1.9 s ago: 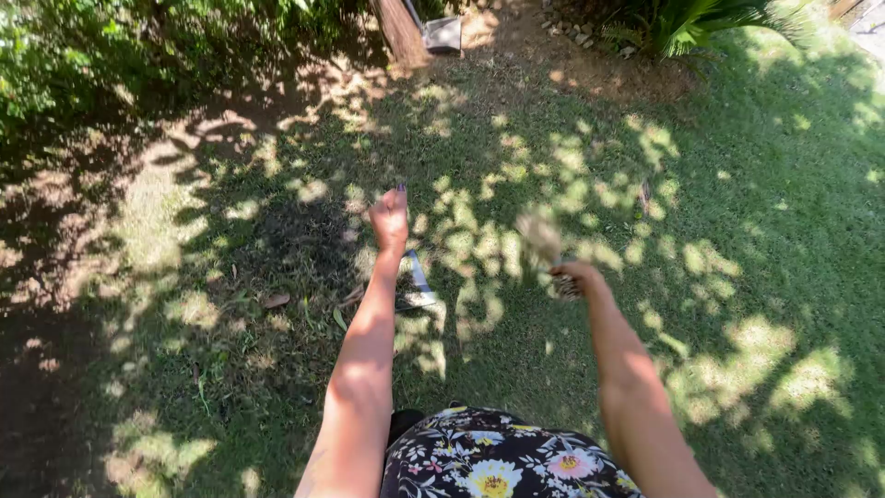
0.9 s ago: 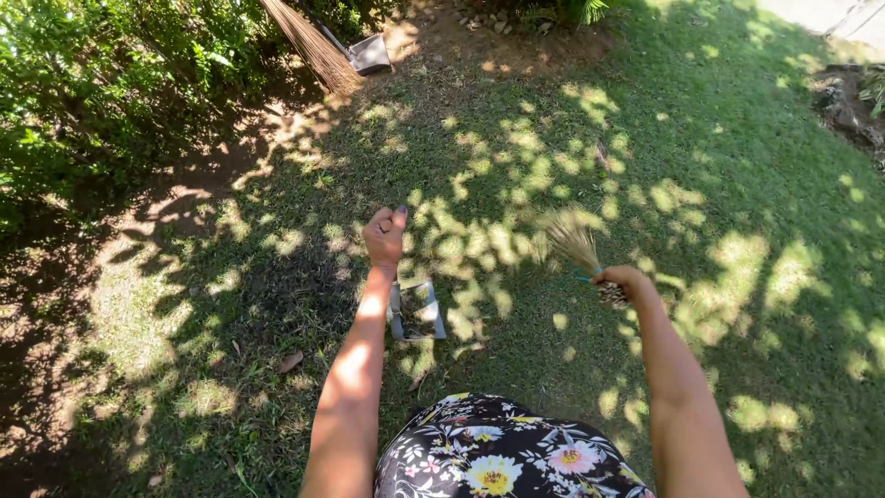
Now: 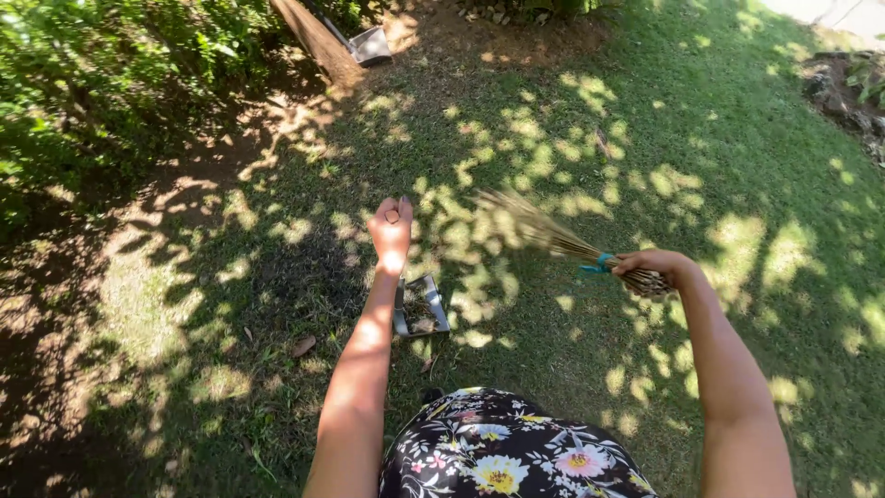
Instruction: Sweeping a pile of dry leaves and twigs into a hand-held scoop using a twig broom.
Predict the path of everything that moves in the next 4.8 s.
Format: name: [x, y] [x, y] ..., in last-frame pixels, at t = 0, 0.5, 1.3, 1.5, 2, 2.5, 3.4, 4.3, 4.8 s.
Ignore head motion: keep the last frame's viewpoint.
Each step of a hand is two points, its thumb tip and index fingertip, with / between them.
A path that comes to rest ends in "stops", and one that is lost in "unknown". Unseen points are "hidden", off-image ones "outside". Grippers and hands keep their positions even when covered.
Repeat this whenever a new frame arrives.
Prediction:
twig broom with teal band: [574, 246] [526, 266] [568, 208] [552, 230] [528, 279] [551, 215] [567, 212] [545, 269] [565, 231]
long-handled metal dustpan: [419, 306] [436, 313] [442, 311] [445, 329] [448, 324] [452, 321] [447, 318] [450, 314] [472, 310]
left hand: [404, 200]/[403, 219] [404, 230]/[397, 248] [385, 269]/[388, 288] [392, 278]/[393, 289] [396, 260]/[392, 265] [398, 260]/[391, 263] [399, 257]/[394, 263] [417, 235]/[418, 244] [435, 234]/[430, 246]
right hand: [614, 269]/[606, 268] [537, 279]/[539, 282] [578, 235]/[578, 232] [555, 252]/[561, 252] [585, 276]/[567, 276] [563, 234]/[569, 238] [607, 229]/[601, 229] [620, 288]/[604, 273] [573, 254]/[575, 257]

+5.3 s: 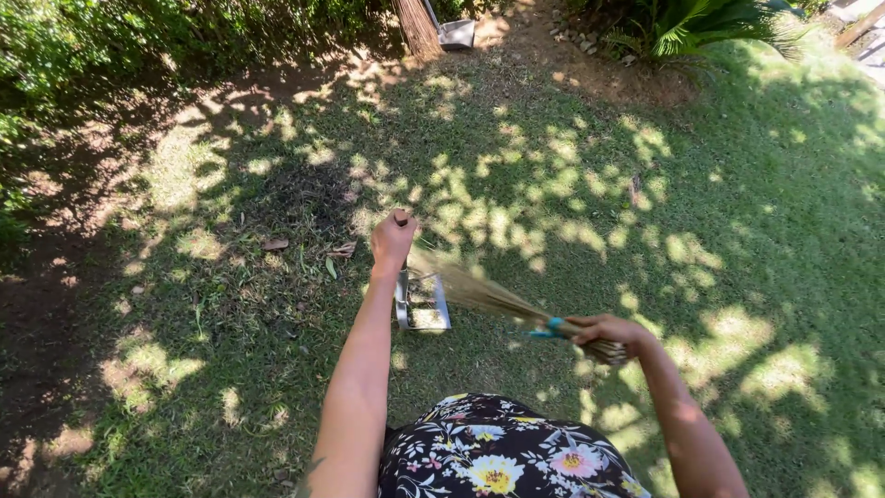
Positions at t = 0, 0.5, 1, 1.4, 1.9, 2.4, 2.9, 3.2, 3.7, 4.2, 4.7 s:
twig broom with teal band: [514, 307] [554, 251] [503, 294] [579, 239] [508, 287] [573, 217] [495, 291] [528, 272] [556, 239] [490, 262] [550, 209]
long-handled metal dustpan: [422, 300] [421, 298] [421, 298] [425, 295] [428, 293] [426, 291] [424, 290] [424, 284] [424, 249] [417, 237] [427, 255]
left hand: [411, 219]/[407, 232] [411, 224]/[405, 233] [409, 221]/[404, 234] [406, 222]/[398, 233] [400, 224]/[393, 232] [395, 224]/[391, 234] [397, 222]/[389, 234] [388, 209]/[384, 217] [399, 167]/[395, 178] [410, 166]/[404, 175] [396, 169]/[395, 178]
right hand: [574, 340]/[565, 320] [554, 277]/[553, 278] [560, 316]/[545, 307] [589, 265]/[591, 268] [541, 303]/[533, 299] [600, 250]/[602, 238] [525, 313]/[523, 303] [591, 304]/[576, 293] [551, 260]/[556, 265] [533, 283]/[525, 279] [570, 238]/[569, 230]

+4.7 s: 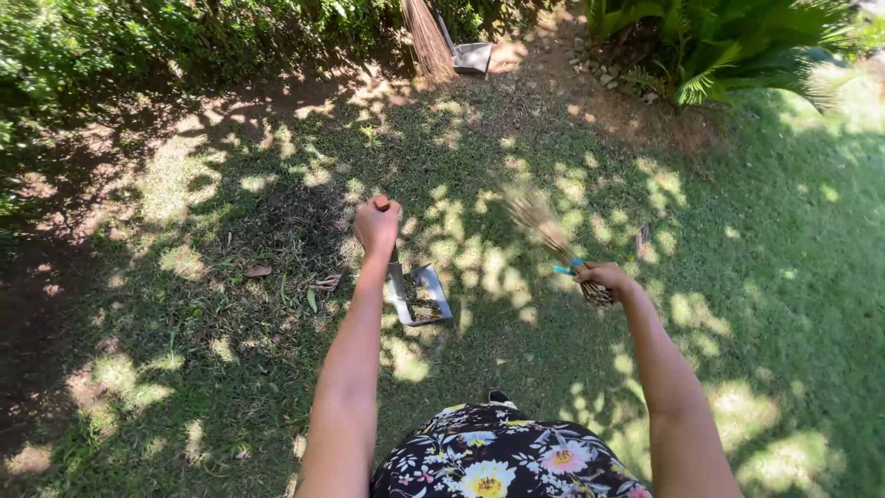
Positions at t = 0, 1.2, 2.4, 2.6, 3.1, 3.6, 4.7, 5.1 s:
twig broom with teal band: [556, 245] [559, 206] [547, 198] [519, 245] [537, 228] [546, 222] [557, 209] [500, 260]
long-handled metal dustpan: [420, 295] [435, 275] [433, 271] [435, 271] [431, 271] stops
left hand: [392, 202]/[391, 212] [389, 213]/[381, 221] [389, 213]/[384, 224] [386, 213]/[379, 224] [386, 209]/[378, 218] [388, 216]/[382, 227] [385, 217]/[376, 227] [383, 217]/[375, 227]
right hand: [576, 278]/[575, 267] [573, 227]/[572, 230] [550, 223]/[553, 226] [524, 262]/[525, 264] [610, 237]/[588, 232] [545, 240]/[548, 244] [561, 221]/[563, 226] [532, 270]/[524, 272]

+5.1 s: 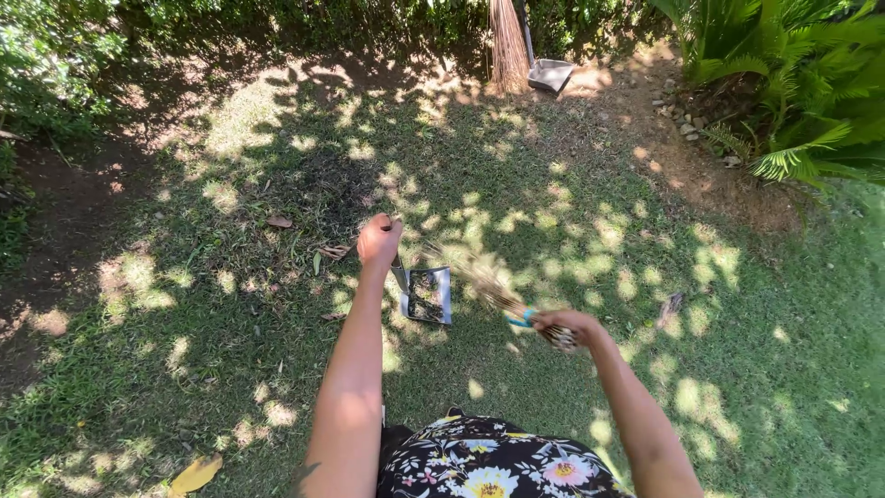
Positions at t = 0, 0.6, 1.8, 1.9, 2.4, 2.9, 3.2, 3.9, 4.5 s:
twig broom with teal band: [506, 302] [597, 283] [615, 315] [601, 323] [520, 318] [577, 283] [528, 304] [592, 267] [495, 300]
long-handled metal dustpan: [426, 295] [424, 296] [422, 290] [422, 291] [419, 286] [417, 287] [419, 288] [410, 282] [412, 283]
right hand: [534, 324]/[528, 322] [606, 320]/[616, 310] [612, 341]/[613, 345] [590, 340]/[593, 348] [550, 351]/[541, 348] [589, 312]/[585, 309] [537, 319]/[537, 326] [609, 305]/[610, 296] [540, 335]/[535, 330]

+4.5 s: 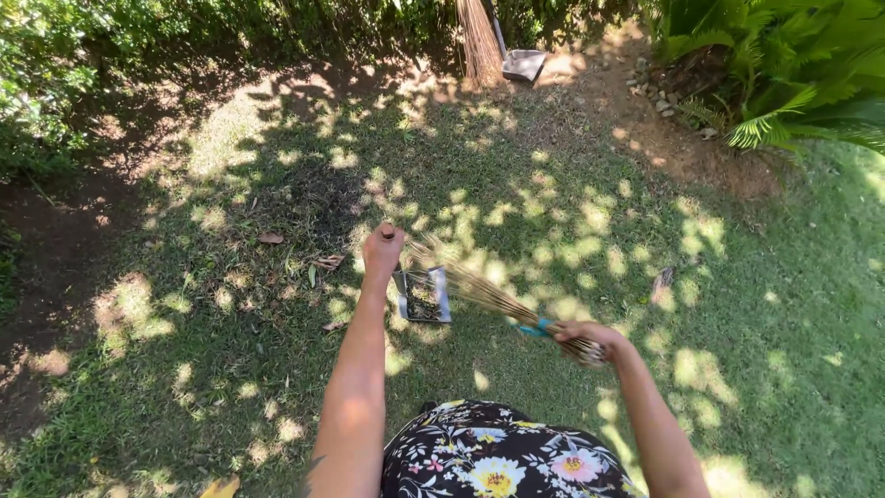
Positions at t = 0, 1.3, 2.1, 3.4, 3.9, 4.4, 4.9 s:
twig broom with teal band: [506, 303] [552, 289] [554, 249] [527, 251] [601, 186] [506, 264] [574, 188]
long-handled metal dustpan: [423, 295] [425, 294] [471, 273] stops
left hand: [401, 231]/[394, 242] [408, 203]/[408, 217] [435, 194]/[429, 200] [423, 209]/[422, 221] [422, 212]/[422, 224] [418, 215]/[419, 224] [420, 208]/[415, 220]
right hand: [556, 334]/[548, 329] [597, 333]/[590, 317] [571, 263]/[565, 274] [591, 256]/[573, 259] [608, 209]/[610, 215] [546, 269]/[535, 274] [607, 218]/[599, 215]

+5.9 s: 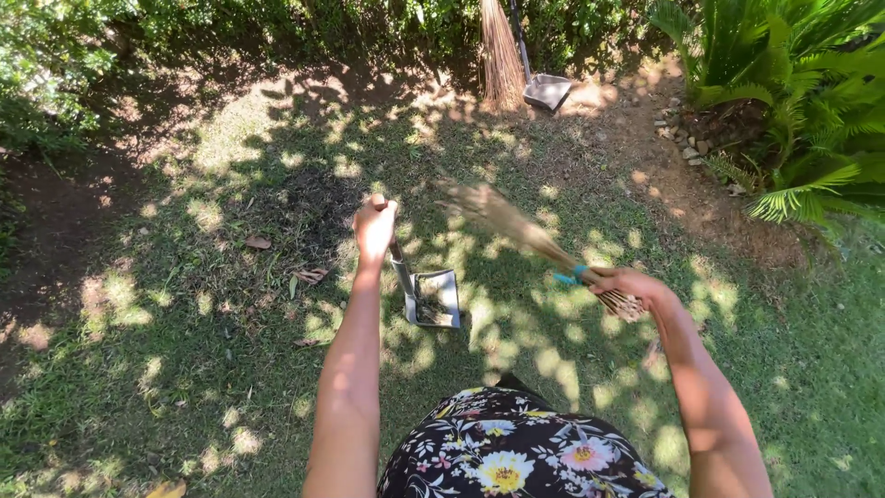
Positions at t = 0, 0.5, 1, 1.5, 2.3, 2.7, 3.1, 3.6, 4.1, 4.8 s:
twig broom with teal band: [542, 245] [553, 242] [471, 290] [552, 214] [506, 247] [521, 211] [457, 267] [510, 212] [461, 259] [502, 215]
long-handled metal dustpan: [433, 297] [404, 283] [396, 286] [394, 286] [389, 286] [392, 287] [390, 284] [389, 282] [366, 316] [371, 313]
left hand: [392, 204]/[391, 216] [369, 213]/[363, 226] [366, 213]/[362, 216] [362, 219]/[357, 223] [354, 216]/[350, 221] [353, 222]/[348, 236] [347, 218]/[345, 231] [319, 213]/[318, 222] [315, 238]/[317, 247] [336, 232]/[332, 234]
right hand: [588, 291]/[581, 274] [542, 265]/[548, 265] [532, 313]/[517, 307] [556, 250]/[558, 245] [572, 269]/[559, 268] [531, 235]/[532, 240] [484, 290]/[483, 288] [566, 243]/[554, 228] [463, 272]/[469, 274] [534, 242]/[530, 230]

